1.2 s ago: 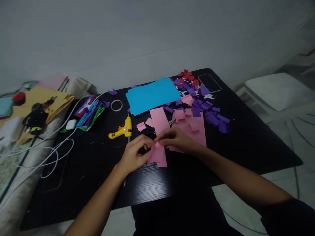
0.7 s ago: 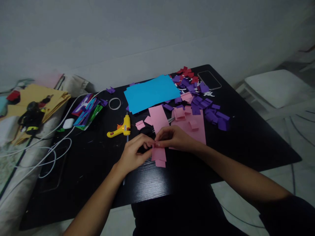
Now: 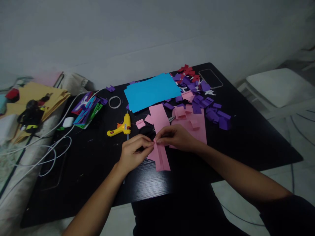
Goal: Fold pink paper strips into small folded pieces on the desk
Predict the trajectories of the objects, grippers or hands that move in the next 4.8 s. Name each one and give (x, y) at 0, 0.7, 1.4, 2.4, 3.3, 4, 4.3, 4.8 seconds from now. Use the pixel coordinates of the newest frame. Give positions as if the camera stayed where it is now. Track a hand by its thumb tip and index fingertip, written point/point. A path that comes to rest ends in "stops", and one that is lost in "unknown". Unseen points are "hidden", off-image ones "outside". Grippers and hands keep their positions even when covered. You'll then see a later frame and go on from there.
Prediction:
creased pink paper strip: (160, 157) (158, 156) (160, 153) (158, 153) (163, 150) (158, 139) (153, 129) (158, 129)
flat pink paper strip: (159, 118) (159, 118) (159, 118) (159, 118) (159, 118) (158, 115) (158, 105) (157, 97)
left hand: (154, 145)/(153, 148) (151, 146)/(155, 141) (155, 148)/(155, 144) (153, 140)/(154, 143) (156, 147)/(154, 140) (154, 145)/(151, 131) (150, 143)/(144, 132) (153, 145)/(154, 137)
right hand: (156, 143)/(155, 141) (156, 143)/(155, 139) (157, 145)/(154, 141) (157, 141)/(158, 138) (156, 143)/(157, 146) (156, 137)/(158, 138) (155, 133)/(158, 145) (156, 132)/(156, 136)

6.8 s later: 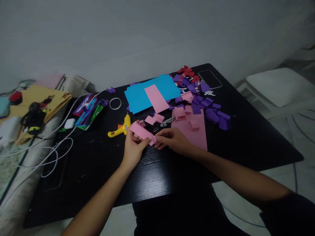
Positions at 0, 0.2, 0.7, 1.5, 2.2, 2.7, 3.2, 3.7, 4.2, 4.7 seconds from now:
creased pink paper strip: (143, 133) (143, 133) (147, 127) (147, 128) (149, 125) (151, 124) (154, 129) stops
left hand: (151, 137)/(140, 122) (152, 137)/(140, 123) (152, 138)/(152, 137) (154, 139)/(152, 140) (154, 140)/(156, 138) (153, 139)/(157, 137) (153, 138)/(148, 139) (153, 136)/(145, 132) stops
right hand: (153, 139)/(153, 141) (154, 139)/(154, 140) (153, 138)/(154, 138) (152, 138)/(154, 139) (154, 137)/(155, 138) (154, 138)/(154, 130) (155, 136)/(155, 133) stops

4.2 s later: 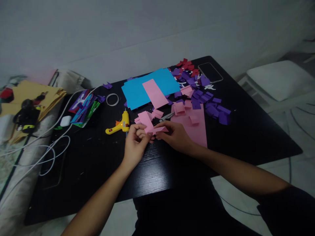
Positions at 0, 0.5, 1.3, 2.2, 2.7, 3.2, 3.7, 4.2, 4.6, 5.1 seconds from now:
right hand: (157, 133)/(153, 129) (157, 132)/(153, 129) (158, 134)/(156, 129) (157, 134)/(155, 130) (159, 135)/(155, 131) (156, 134)/(155, 135) (156, 135)/(156, 136) (156, 135)/(156, 135) (154, 135)/(157, 135) (153, 133)/(154, 134)

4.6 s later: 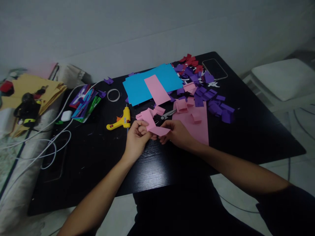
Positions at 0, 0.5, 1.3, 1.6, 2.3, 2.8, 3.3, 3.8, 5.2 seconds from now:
creased pink paper strip: (154, 125) (154, 123) (154, 125) (153, 125) (153, 124) (153, 121) (152, 122) (154, 122) (154, 118)
left hand: (155, 131)/(146, 126) (156, 131)/(147, 126) (157, 133)/(148, 127) (157, 132)/(148, 127) (158, 132)/(149, 126) (157, 132)/(148, 126) (156, 131)/(150, 127) (155, 130)/(150, 126) (154, 132)/(156, 126)

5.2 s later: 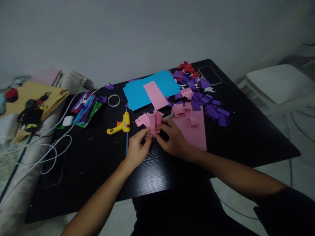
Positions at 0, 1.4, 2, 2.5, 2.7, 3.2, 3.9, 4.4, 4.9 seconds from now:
creased pink paper strip: (153, 123) (155, 121) (154, 122) (155, 122) (153, 122) (156, 122) (146, 133) (147, 146) (158, 153)
left hand: (153, 136)/(155, 130) (152, 132)/(151, 131) (153, 132)/(151, 131) (153, 133)/(151, 131) (152, 133)/(148, 132) (155, 135)/(149, 131) (147, 131)/(145, 130) (150, 138)/(148, 136) (153, 142)/(147, 135)
right hand: (157, 133)/(156, 132) (157, 134)/(154, 133) (156, 134)/(154, 134) (156, 134)/(154, 135) (156, 134)/(154, 135) (156, 134)/(152, 134) (164, 129)/(161, 126) (153, 140)/(154, 142) (156, 142)/(148, 142)

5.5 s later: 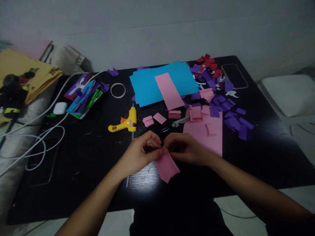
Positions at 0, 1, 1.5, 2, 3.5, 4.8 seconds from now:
creased pink paper strip: (166, 165) (166, 158) (166, 159) (166, 161) (164, 170) (165, 170)
left hand: (164, 151)/(160, 146) (162, 145)/(161, 148) (162, 144)/(160, 148) (162, 149)/(160, 150) (163, 156)/(160, 158) (162, 157)/(161, 162)
right hand: (166, 155)/(164, 150) (165, 152)/(162, 145) (165, 150)/(162, 145) (165, 153)/(162, 147) (163, 160)/(160, 151) (164, 163)/(161, 155)

